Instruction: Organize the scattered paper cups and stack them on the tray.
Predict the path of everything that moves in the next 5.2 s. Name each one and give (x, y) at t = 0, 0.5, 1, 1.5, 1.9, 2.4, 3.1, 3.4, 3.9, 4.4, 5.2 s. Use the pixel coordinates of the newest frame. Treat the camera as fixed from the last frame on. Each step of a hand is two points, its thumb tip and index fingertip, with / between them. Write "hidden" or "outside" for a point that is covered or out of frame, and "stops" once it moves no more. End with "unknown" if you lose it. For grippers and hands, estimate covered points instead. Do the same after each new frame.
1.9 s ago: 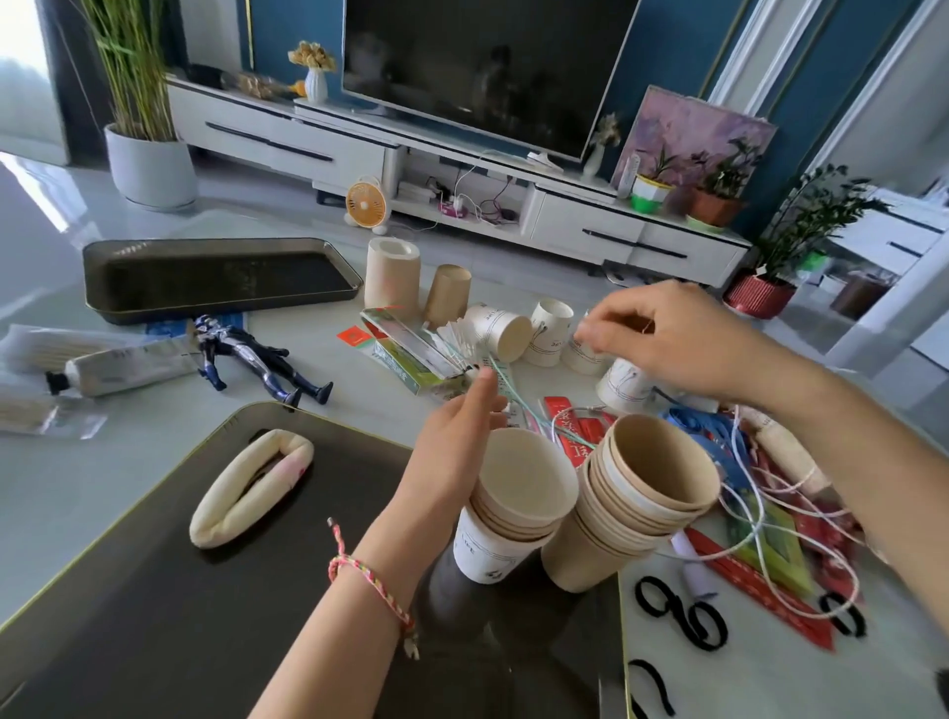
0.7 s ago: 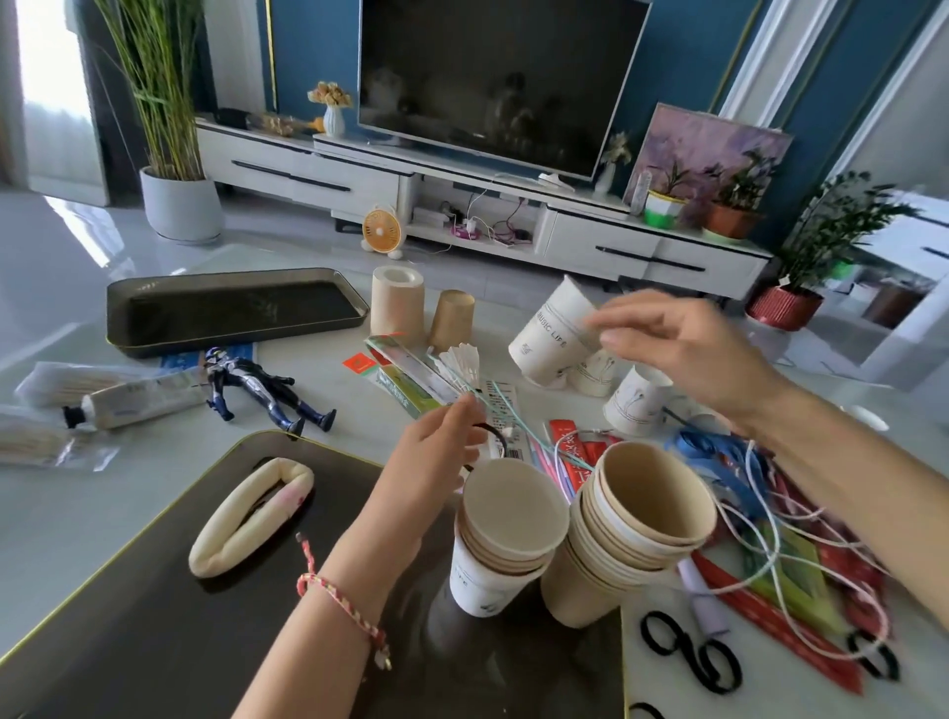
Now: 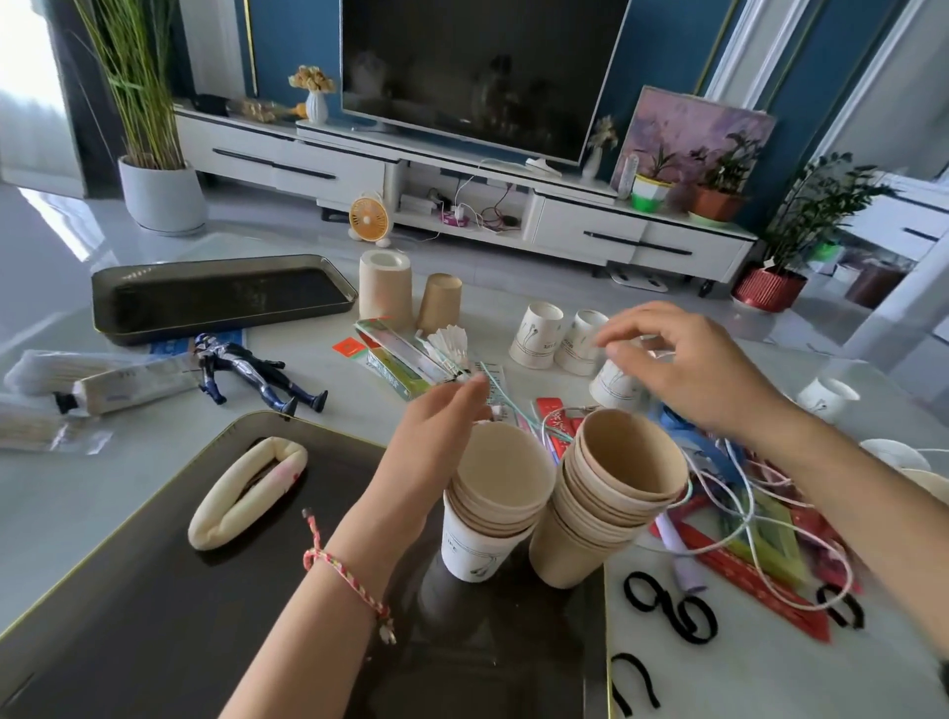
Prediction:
white printed paper cup: (618, 383) (615, 380) (683, 302) (533, 362) (530, 443) (508, 449) stops
brown paper cup: (928, 489) (928, 489) (928, 489) (928, 489) (928, 489) (928, 489) (928, 489) (928, 489) (928, 489) (907, 504) (911, 511)
left hand: (476, 362)/(500, 385) (498, 386)/(509, 390) (510, 322)/(520, 320) (499, 340)/(525, 313) (513, 460)/(536, 437) (524, 515)/(493, 399) (530, 497)/(501, 391) (610, 448)/(583, 394) (811, 644)/(807, 598) (805, 636)/(812, 607) (831, 627)/(850, 586)
right hand: (599, 353)/(579, 351) (607, 361)/(634, 324) (684, 301)/(736, 242) (674, 362)/(696, 291) (612, 394)/(601, 372) (643, 466)/(588, 410) (559, 517)/(586, 434) (653, 511)/(663, 438) (917, 527)/(936, 551) (920, 495)/(850, 532) (882, 526)/(871, 547)

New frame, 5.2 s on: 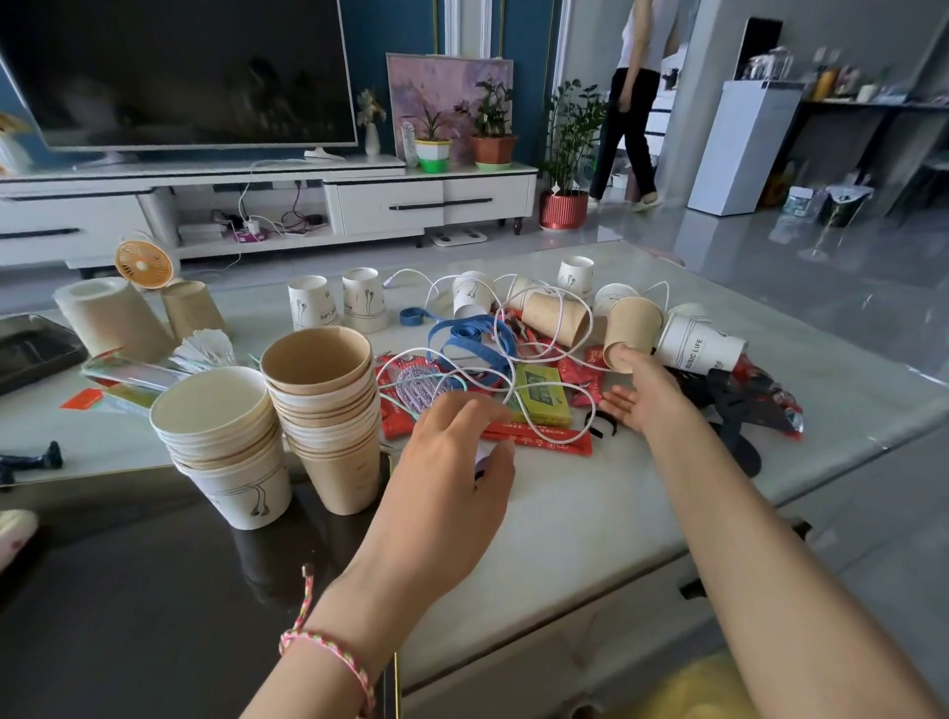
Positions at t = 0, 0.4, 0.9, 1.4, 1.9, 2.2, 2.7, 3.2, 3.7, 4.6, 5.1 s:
brown paper cup: (632, 331) (635, 326) (626, 326) (406, 275) (130, 336) (191, 374) (205, 386) (219, 399) (219, 399) (219, 399) hidden
white printed paper cup: (700, 347) (700, 347) (700, 347) (700, 347) (700, 347) (700, 347) (700, 347) (680, 338) (659, 305) (169, 351) (224, 361)
left hand: (514, 432)/(523, 395) (522, 434)/(531, 399) (518, 426)/(524, 386) (324, 298)/(343, 271) (95, 377)/(116, 360) (182, 399)/(189, 415) (275, 352)/(288, 346) (542, 400)/(566, 393) (497, 389)/(526, 379) (151, 394)/(159, 384) (237, 347)/(224, 419)
right hand: (608, 349)/(616, 370) (611, 320)/(636, 367) (618, 332)/(624, 360) (474, 337)/(466, 281) (423, 290)/(408, 284) (476, 329)/(462, 322) (586, 354)/(578, 346) (680, 359)/(706, 306) (651, 345)/(692, 284) (328, 266)/(362, 180) (335, 322)/(325, 302)

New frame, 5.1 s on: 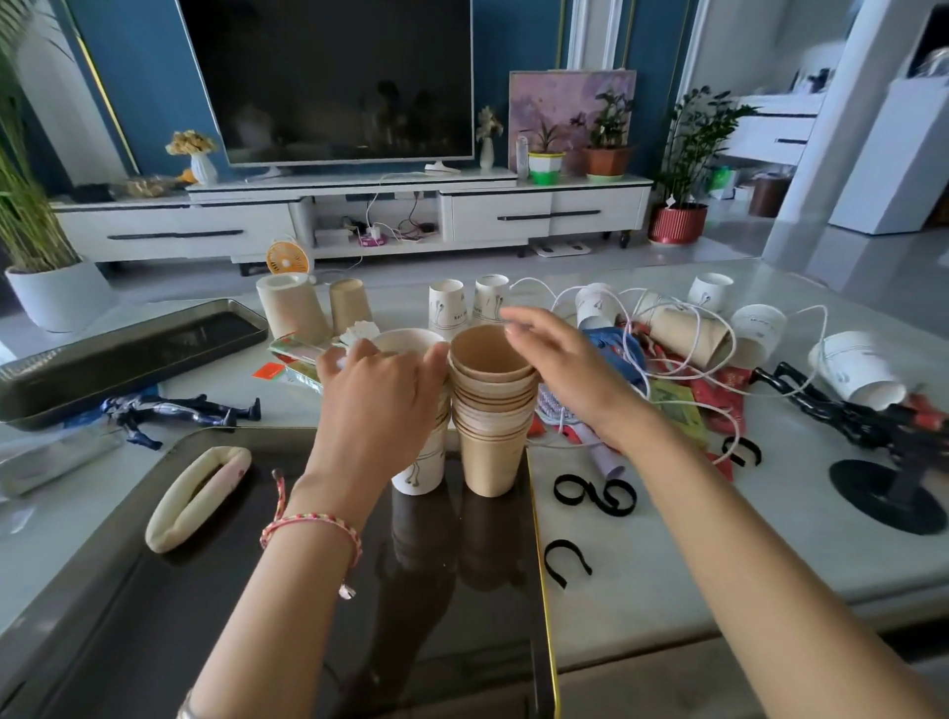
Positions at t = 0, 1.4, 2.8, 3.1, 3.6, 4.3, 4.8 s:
white printed paper cup: (857, 369) (851, 364) (334, 441) (351, 438) (344, 475) stops
white printed paper cup: (446, 305) (446, 305) (446, 305) (446, 305) (446, 305) (414, 289) (276, 283)
left hand: (430, 337)/(412, 398) (666, 382)/(661, 381) (319, 441)/(329, 440) (355, 430)/(362, 431) (314, 324)/(330, 322) (320, 323)/(324, 309) (244, 258)/(269, 262)
right hand: (505, 323)/(491, 304) (838, 386)/(892, 370) (499, 300)/(479, 281) (511, 277)/(489, 271) (466, 290)/(464, 277) (410, 280)/(416, 245) (357, 269)/(357, 249)

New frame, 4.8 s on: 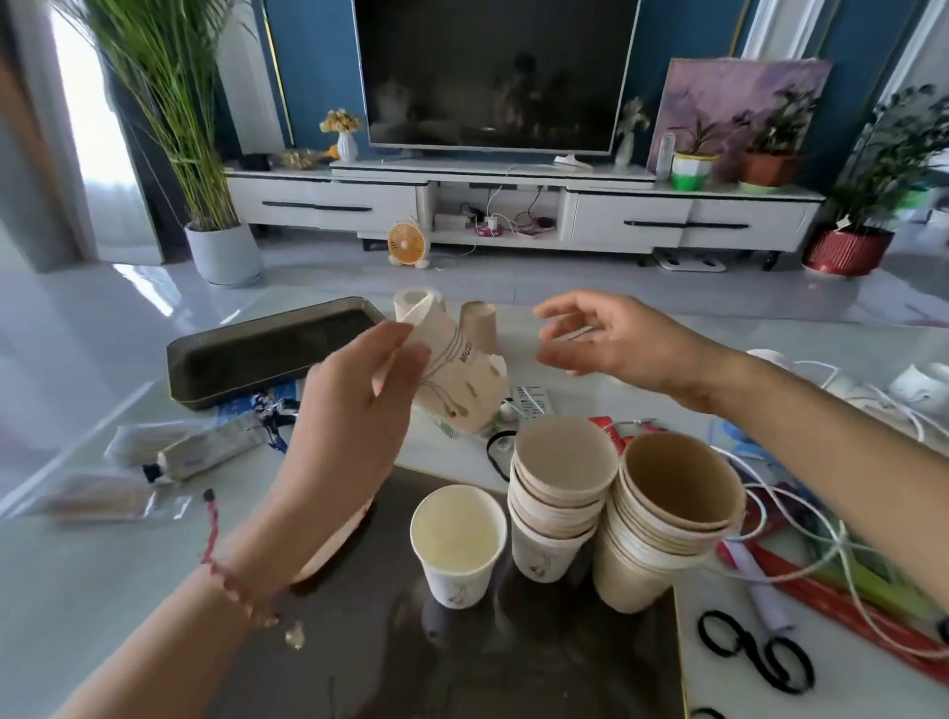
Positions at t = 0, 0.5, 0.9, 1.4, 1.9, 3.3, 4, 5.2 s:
white printed paper cup: (451, 368) (463, 514) (470, 477) (470, 477) (470, 477) hidden hidden hidden
white printed paper cup: (627, 355) (627, 355) (627, 355) (625, 352) (542, 316) (459, 482) (459, 482) hidden
brown paper cup: (479, 325) (479, 325) (479, 325) (479, 325) (479, 325) (487, 324) (474, 298) (459, 479)
left hand: (422, 337)/(446, 342) (477, 571)/(463, 572) (476, 519)/(466, 512) (497, 371)/(505, 361) (493, 317)/(499, 331) (496, 326)/(489, 286) (460, 320)/(434, 276) (592, 386)/(577, 325)
right hand: (530, 350)/(525, 315) (613, 362)/(608, 355) (662, 356)/(656, 352) (618, 340)/(641, 297) (561, 323)/(574, 283) (530, 360)/(526, 359) (508, 277)/(509, 279) (722, 377)/(716, 382)

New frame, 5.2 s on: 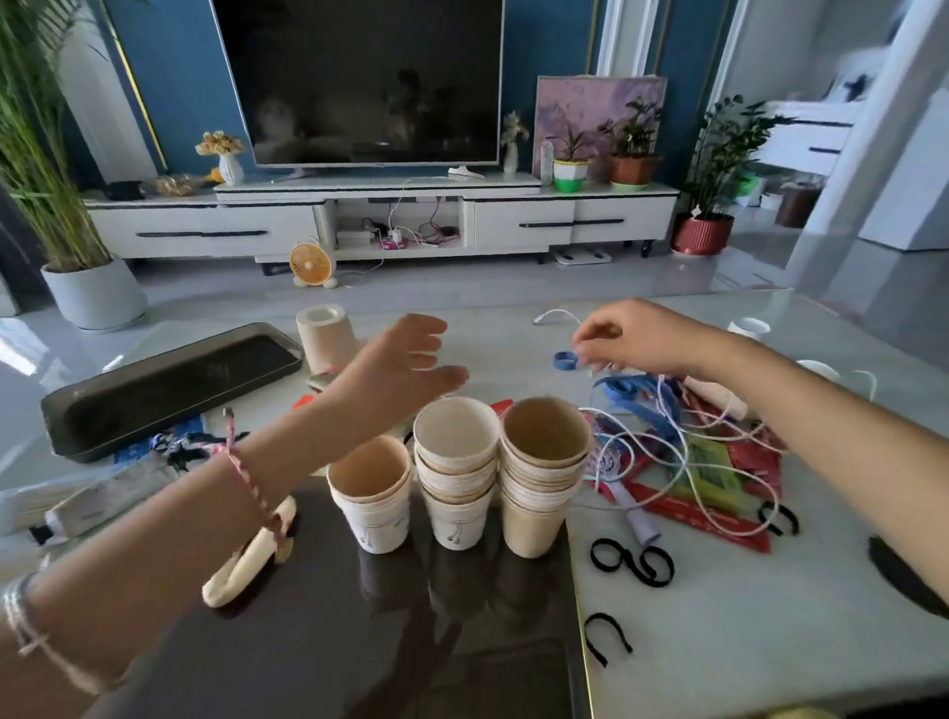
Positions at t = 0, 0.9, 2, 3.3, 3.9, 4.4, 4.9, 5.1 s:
white printed paper cup: hidden (624, 351) (439, 319) (371, 473) stops
brown paper cup: (718, 396) (718, 396) (718, 396) (718, 396) (718, 396) (728, 383) (665, 275) (435, 313)
left hand: (466, 368)/(451, 320) (589, 324)/(585, 327) (347, 402)/(353, 386) (399, 347)/(398, 394) (660, 314)/(630, 342) (675, 326)/(643, 351) (470, 316)/(472, 340) (318, 373)/(337, 403)
right hand: (573, 348)/(571, 352) (639, 326)/(644, 300) (462, 280)/(456, 278) (465, 329)/(465, 341) (767, 367)/(765, 371) (755, 372)/(759, 379) (697, 243)/(688, 238) (456, 288)/(449, 279)

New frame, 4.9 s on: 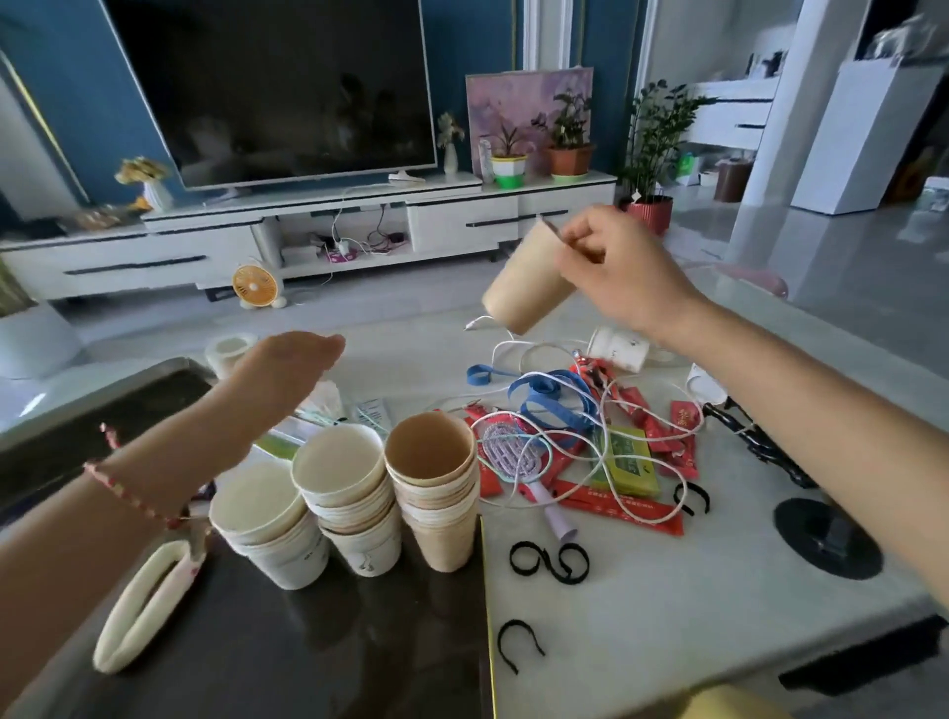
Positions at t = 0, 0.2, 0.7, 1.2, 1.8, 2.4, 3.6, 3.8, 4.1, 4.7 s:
brown paper cup: (531, 277) (267, 348) (223, 501) hidden hidden (241, 496) hidden hidden hidden hidden
white printed paper cup: (706, 384) (706, 384) (706, 384) (704, 377) (702, 370) (519, 287) (236, 493) stops
white printed paper cup: (618, 348) (618, 348) (618, 348) (618, 348) (618, 348) (618, 348) (618, 348) (618, 348) (608, 344) (561, 295)
left hand: (334, 340)/(342, 365) (177, 420)/(216, 445) (169, 434)/(213, 461) (444, 348)/(455, 355) (526, 325)/(536, 333) (408, 310)/(421, 309) (388, 347)/(393, 359) (478, 315)/(481, 331) (538, 299)/(538, 314) (547, 263)/(528, 283)
right hand: (551, 244)/(544, 239) (279, 321)/(272, 313) (206, 473)/(194, 446) (558, 333)/(549, 333) (693, 348)/(724, 313) (548, 289)/(541, 283) (524, 316)/(518, 321) (642, 338)/(638, 340) (623, 351)/(629, 328) (576, 324)/(571, 278)

